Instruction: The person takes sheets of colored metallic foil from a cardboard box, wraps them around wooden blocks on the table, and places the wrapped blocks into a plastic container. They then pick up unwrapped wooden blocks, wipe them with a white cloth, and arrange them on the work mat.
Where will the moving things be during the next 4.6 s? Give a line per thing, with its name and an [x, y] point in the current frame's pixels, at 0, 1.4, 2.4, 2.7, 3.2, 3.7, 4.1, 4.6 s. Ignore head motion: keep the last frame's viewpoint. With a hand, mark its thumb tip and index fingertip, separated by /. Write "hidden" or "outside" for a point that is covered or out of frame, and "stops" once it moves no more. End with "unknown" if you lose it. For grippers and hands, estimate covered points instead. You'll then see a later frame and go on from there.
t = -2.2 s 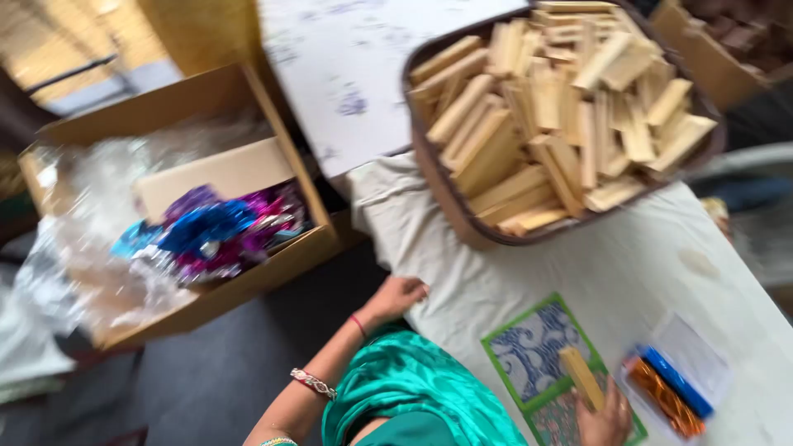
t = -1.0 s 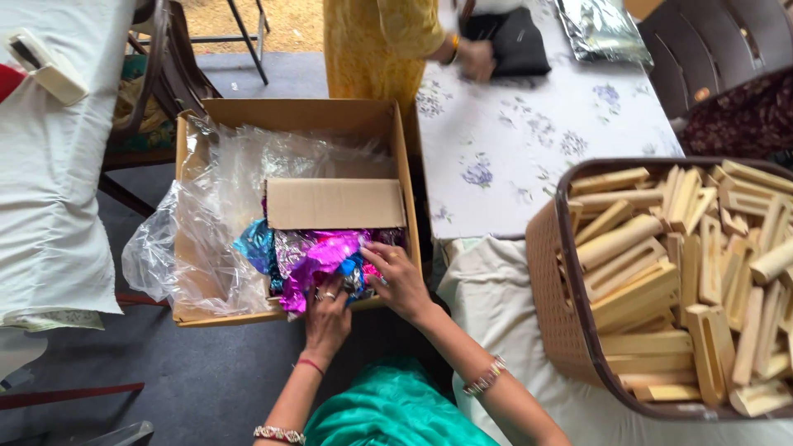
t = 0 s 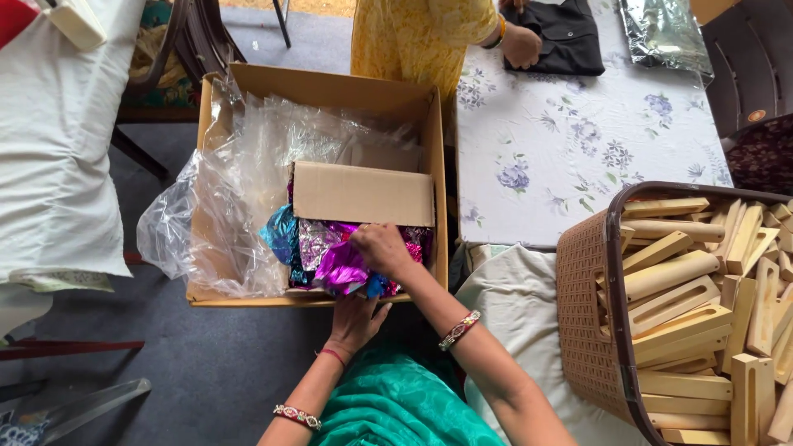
purple and silver foil sheet: [343, 263] [433, 261] [424, 261] [392, 238] [396, 242] [400, 246] [378, 252] hidden
dark blue foil sheet: [375, 285] [358, 253] [329, 239] [356, 250] [384, 251] hidden hidden hidden
pink foil sheet: hidden [381, 263] [353, 254] [382, 281] [377, 280] [371, 292] [377, 273] hidden
red and silver foil sheet: hidden hidden hidden hidden hidden [315, 229] [296, 240] [371, 263]
left hand: [389, 306]/[379, 284] [365, 280]/[361, 270] [340, 261]/[330, 256] [393, 297]/[388, 288] [344, 256]/[326, 233] [303, 242]/[304, 232] [277, 253]/[283, 253] [405, 317]/[403, 304]
right hand: [353, 242]/[356, 244] [474, 257]/[468, 261] [471, 268]/[470, 254] [385, 273]/[384, 250] [403, 247]/[403, 243] [378, 309]/[379, 263] [402, 248]/[408, 241] [412, 274]/[417, 268]

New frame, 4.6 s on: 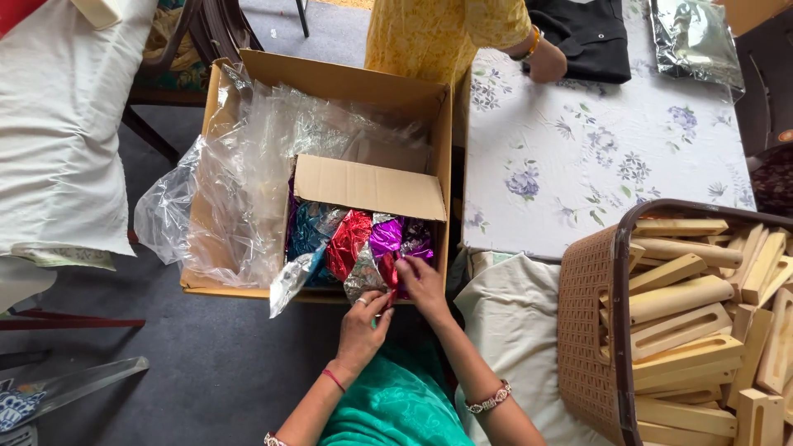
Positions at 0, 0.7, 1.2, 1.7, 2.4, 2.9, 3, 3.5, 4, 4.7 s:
crumpled light blue foil sheet: [296, 275] [251, 229] [179, 201] [449, 302] outside outside outside outside outside outside
red and silver foil sheet: [357, 254] [362, 251] [373, 246] [391, 223] stops
left hand: [391, 309]/[389, 295] [256, 247]/[203, 221] [184, 230]/[191, 220] [460, 354]/[472, 335] outside outside outside outside [513, 431]/[515, 433] outside
right hand: [399, 264]/[404, 258] [402, 249]/[385, 225] [385, 250]/[377, 235] [514, 339]/[485, 321] outside outside outside outside outside outside

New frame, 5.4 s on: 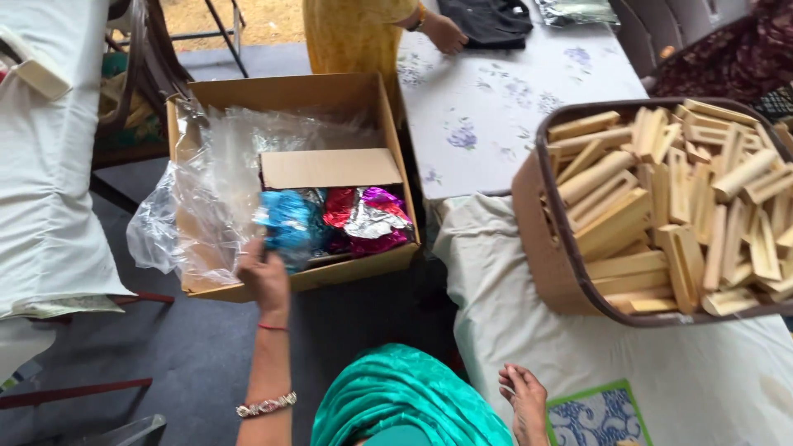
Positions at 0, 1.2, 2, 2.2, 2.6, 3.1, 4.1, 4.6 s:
crumpled light blue foil sheet: [287, 227] [231, 265] [254, 247] [249, 238] [306, 214] [295, 200] hidden hidden
large light blue and silver foil sheet: [274, 231] [274, 231] [314, 204] [322, 208] [349, 207] [384, 206] [310, 199] [306, 264]
left hand: [267, 249]/[268, 239] [216, 283]/[215, 271] [240, 264]/[237, 250] [236, 257]/[234, 240] [323, 236]/[328, 237] [318, 235]/[318, 220] [353, 225]/[357, 222] [319, 224]/[321, 208]
right hand: [512, 370]/[507, 365] [348, 219]/[354, 213] [310, 205]/[309, 205] [357, 206]/[353, 206] [380, 218]/[377, 215] [419, 201]/[410, 195] [317, 254]/[321, 221] [340, 303]/[338, 297]

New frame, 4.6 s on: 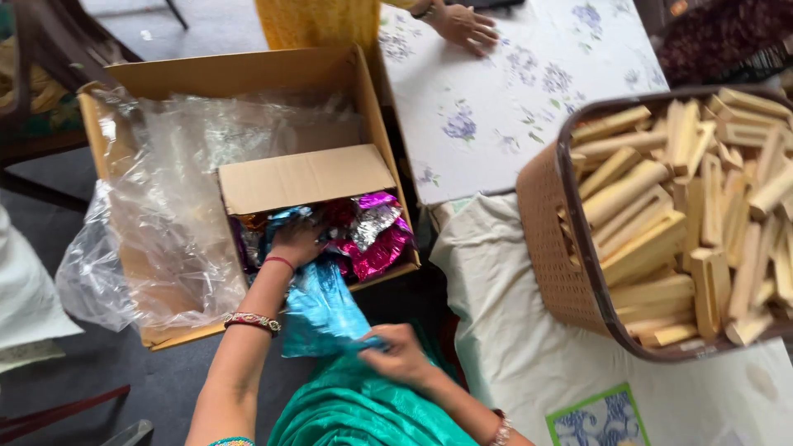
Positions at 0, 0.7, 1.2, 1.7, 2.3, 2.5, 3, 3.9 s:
large light blue and silver foil sheet: [322, 310] [508, 390] [548, 420] [547, 422] [531, 426] [539, 433] [512, 426] [518, 440]
left hand: [327, 244]/[326, 223] [342, 242]/[337, 234] [552, 443]/[577, 426] [568, 397]/[596, 366] [577, 370]/[568, 365] [581, 374]/[574, 369] [550, 358]/[542, 356] [572, 383]/[562, 375]
right hand: [365, 356]/[361, 347] outside outside outside outside outside outside outside

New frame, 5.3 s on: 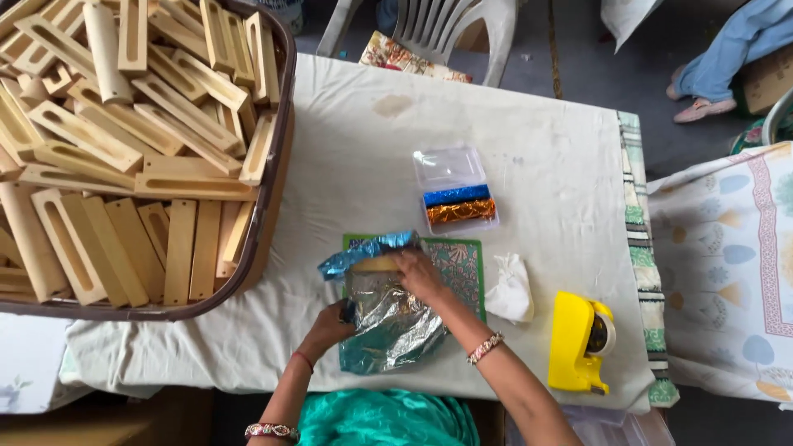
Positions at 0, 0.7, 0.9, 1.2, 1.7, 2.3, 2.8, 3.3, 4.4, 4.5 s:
wooden block: [379, 263] [400, 279] [406, 266] [393, 274] [396, 284] [401, 278] [406, 285] hidden hidden hidden
large light blue and silver foil sheet: [384, 306] [380, 315] [384, 297] [389, 315] [387, 328] [390, 321] stops
left hand: [354, 329]/[355, 313] [430, 360]/[426, 323] [419, 350]/[431, 321] [430, 368]/[438, 346] [421, 384]/[419, 360] [382, 259]/[387, 258] [370, 277]/[375, 276] [361, 292]/[370, 286] [384, 292]/[385, 264] [380, 283]/[389, 263]
right hand: [398, 275]/[388, 256] [413, 291]/[412, 269] [417, 280]/[418, 261] [402, 284]/[398, 263] [405, 292]/[401, 273] [406, 289]/[410, 265] [434, 275]/[430, 269] [434, 300]/[432, 295] [419, 293]/[418, 270] [420, 292]/[419, 269]

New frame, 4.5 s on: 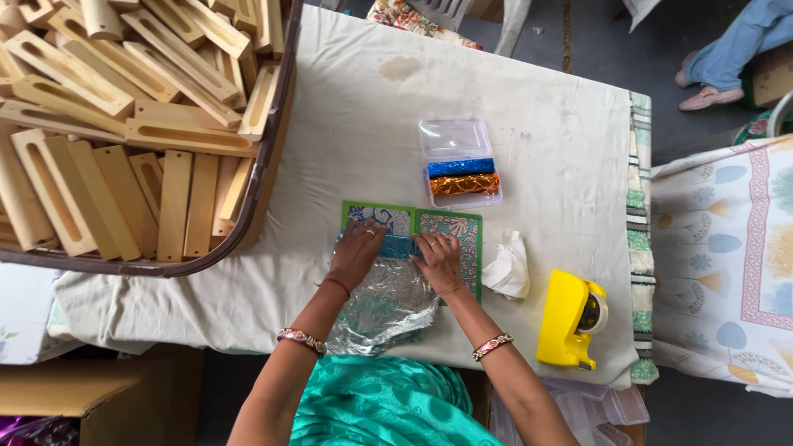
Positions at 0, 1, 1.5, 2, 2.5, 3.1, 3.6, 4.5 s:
large light blue and silver foil sheet: [383, 290] [380, 291] [385, 286] [384, 285] [379, 273] [377, 267] [390, 268] [382, 270]
left hand: [373, 248]/[384, 228] [371, 256]/[374, 237] [374, 248]/[378, 226] [370, 257]/[376, 235] [340, 230]/[344, 229] [348, 226]/[343, 223] [379, 236]/[394, 217] [370, 241]/[391, 225]

